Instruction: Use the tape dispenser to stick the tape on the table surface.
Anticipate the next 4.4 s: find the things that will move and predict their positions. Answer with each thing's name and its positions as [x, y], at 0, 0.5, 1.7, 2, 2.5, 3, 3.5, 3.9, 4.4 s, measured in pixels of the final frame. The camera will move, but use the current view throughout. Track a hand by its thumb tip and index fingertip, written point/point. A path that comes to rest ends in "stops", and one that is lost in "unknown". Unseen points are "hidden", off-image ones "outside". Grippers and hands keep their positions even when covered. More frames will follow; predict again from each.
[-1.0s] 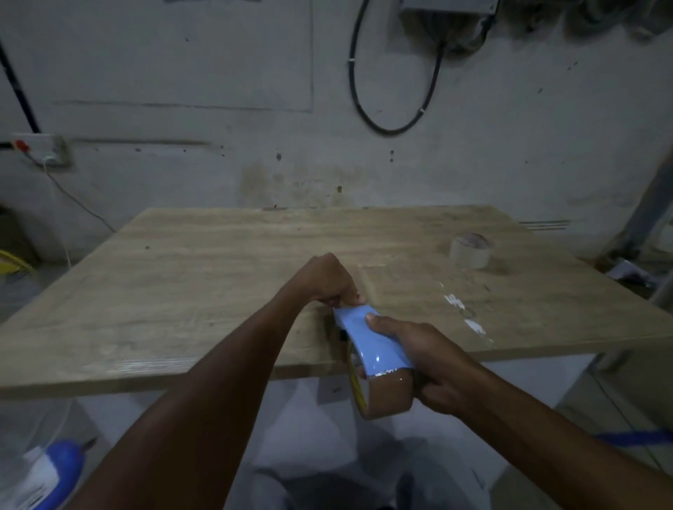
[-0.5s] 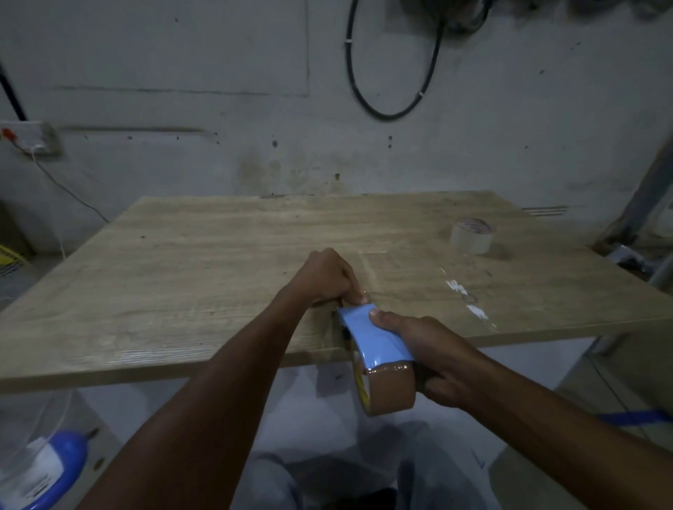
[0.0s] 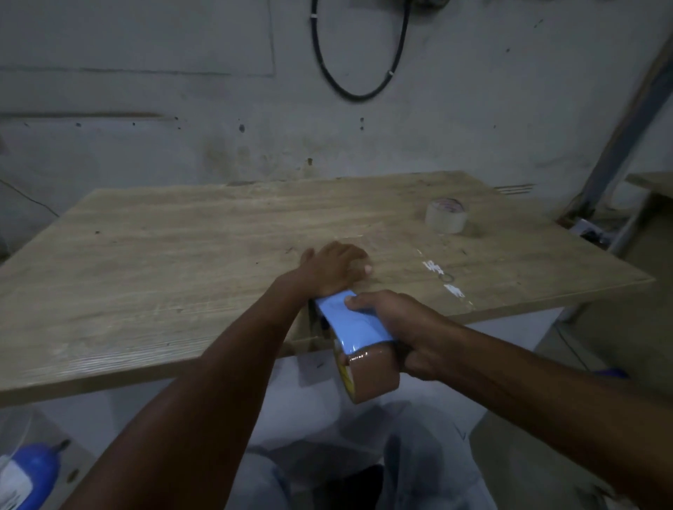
blue tape dispenser with brown tape roll: [359, 341] [362, 350] [373, 398] [374, 406] [374, 395] [376, 395] [377, 408] [421, 384] [375, 239]
left hand: [368, 268]/[364, 254] [363, 264]/[366, 251] [381, 277]/[374, 261] [388, 293]/[374, 267] [382, 287]/[375, 266] [383, 291]/[374, 266] [381, 291]/[374, 267] [380, 291]/[365, 256] [360, 265]/[343, 243]
right hand: [344, 306]/[341, 317] [349, 314]/[349, 334] [351, 354]/[358, 380] [355, 360]/[359, 388] [358, 347]/[364, 380] [360, 345]/[371, 382] [359, 361]/[362, 377] [396, 335]/[401, 361] [365, 241]/[383, 245]

